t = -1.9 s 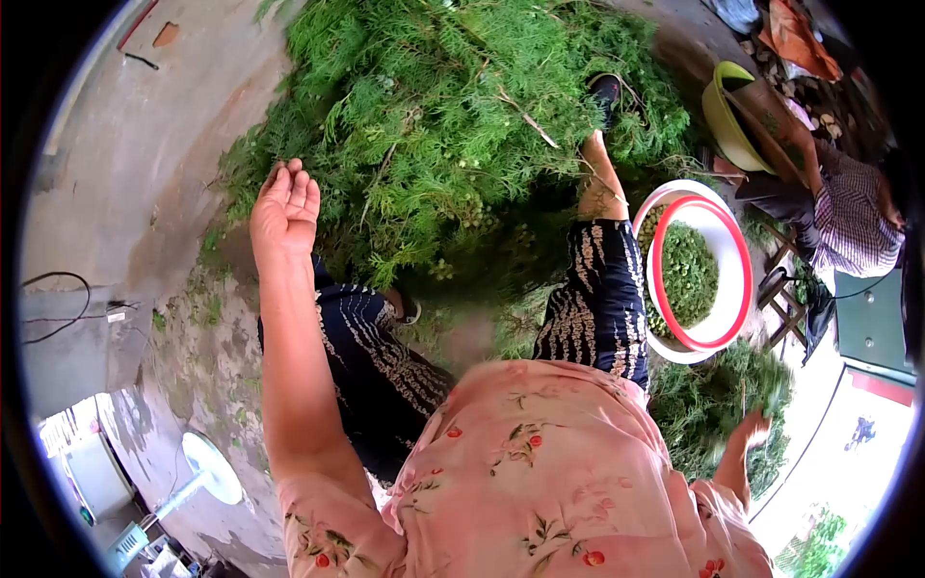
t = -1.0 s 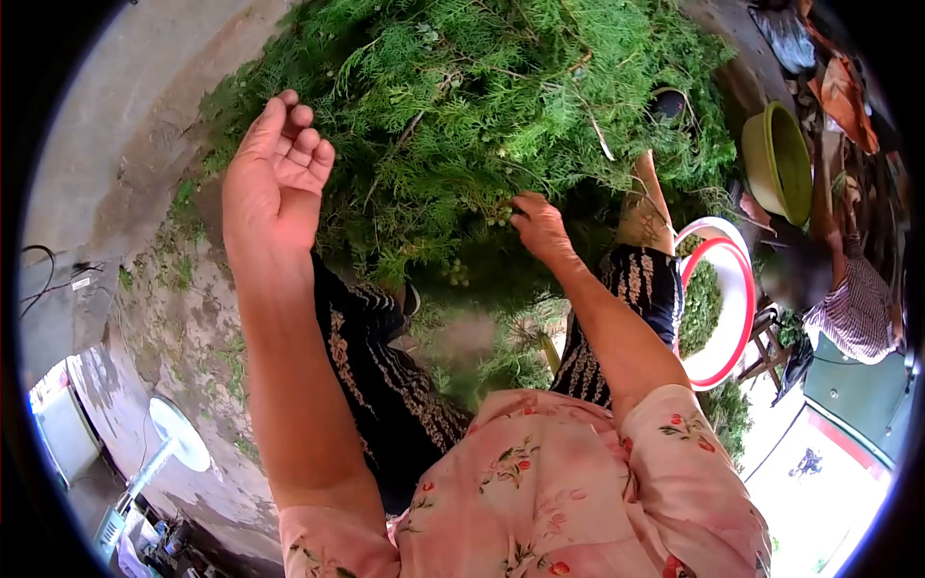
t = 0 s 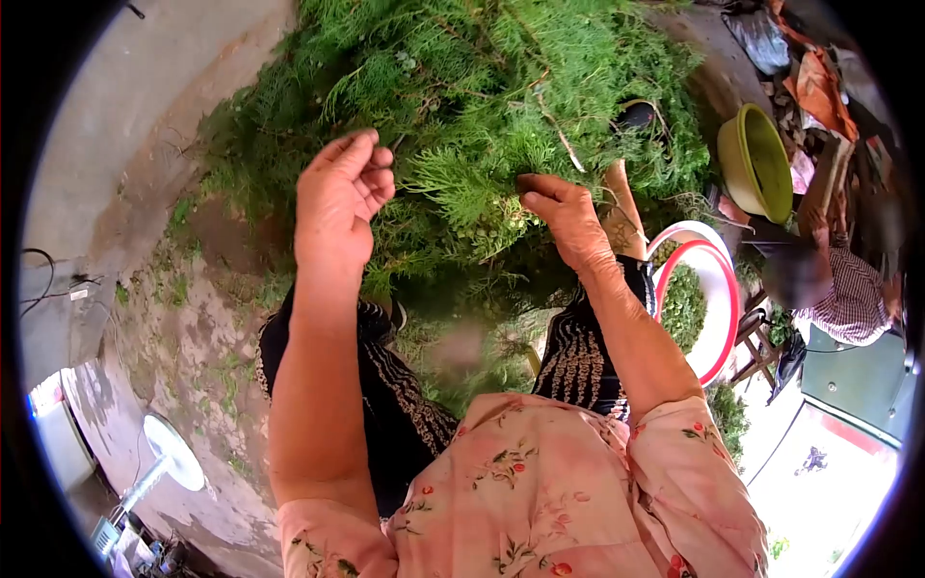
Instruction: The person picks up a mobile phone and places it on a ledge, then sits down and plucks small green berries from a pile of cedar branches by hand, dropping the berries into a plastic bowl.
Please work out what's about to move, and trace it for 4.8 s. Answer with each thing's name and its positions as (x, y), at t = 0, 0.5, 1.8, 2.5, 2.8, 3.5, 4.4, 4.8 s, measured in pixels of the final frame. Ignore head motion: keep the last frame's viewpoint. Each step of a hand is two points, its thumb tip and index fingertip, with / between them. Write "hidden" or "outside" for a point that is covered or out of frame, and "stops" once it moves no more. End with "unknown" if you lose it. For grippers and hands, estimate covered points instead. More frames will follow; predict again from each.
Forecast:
cedar branch with green berries: (474, 199) (574, 229) (506, 173) (470, 185) (484, 188) (489, 178) (575, 266) (593, 278)
small leafy cedar sprig: hidden hidden hidden (651, 260) (641, 263) (698, 421) hidden hidden
left hand: (364, 136)/(372, 136) (432, 222)/(427, 191) (482, 237)/(485, 238) (455, 212)/(453, 212) (449, 204)/(454, 207) (462, 214)/(468, 213) (507, 281)/(504, 267) (518, 287)/(515, 300)
right hand: (527, 199)/(522, 179) (602, 143)/(588, 106) (523, 264)/(517, 260) (647, 270)/(662, 268) (645, 280)/(649, 270) (688, 428)/(688, 428) (535, 303)/(529, 284) (535, 304)/(537, 293)

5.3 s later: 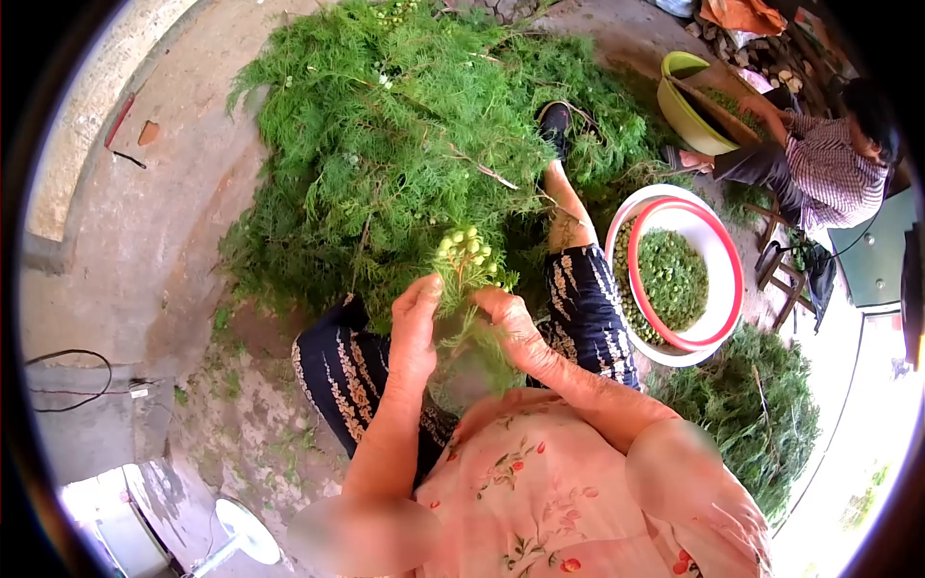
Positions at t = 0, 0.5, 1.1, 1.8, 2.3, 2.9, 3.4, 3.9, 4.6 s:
cedar branch with green berries: (462, 272) (457, 294) (453, 301) (457, 302) (455, 303) stops
left hand: (442, 282)/(444, 279) (457, 310)/(456, 301) (456, 310)/(456, 307) (465, 310)/(468, 305) (455, 306)/(460, 297) (453, 305)/(461, 300) (466, 309)/(471, 304) (458, 315)/(466, 304) (465, 310)/(466, 299)
right hand: (478, 319)/(474, 309) (495, 300)/(490, 290) (473, 305)/(466, 299) (467, 304)/(465, 294) (481, 298)/(477, 288) (474, 298)/(468, 298) (468, 302)/(469, 299) (489, 298)/(477, 289) (477, 299)/(469, 297)

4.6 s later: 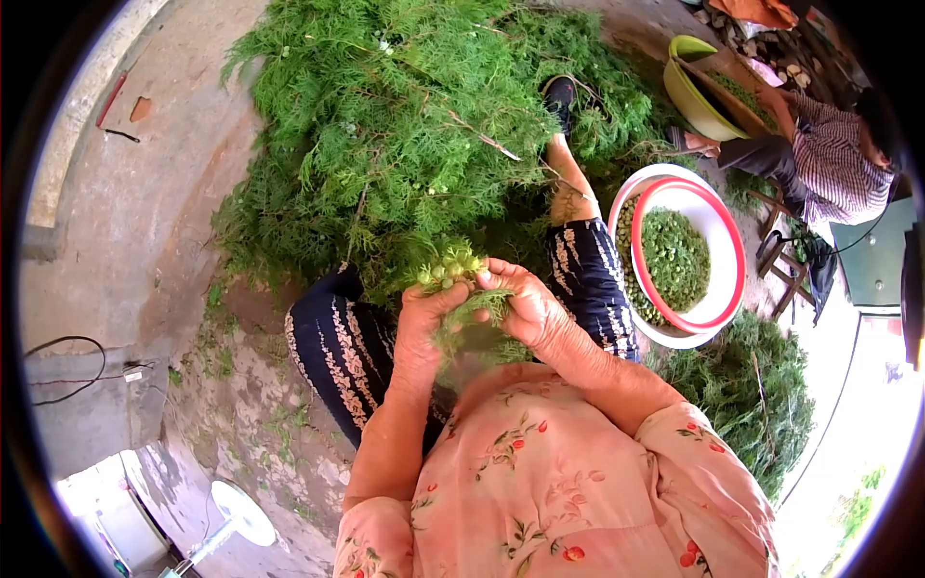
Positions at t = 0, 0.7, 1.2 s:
right hand: (479, 268)/(470, 266) (499, 256)/(492, 254) (506, 247)/(503, 249)

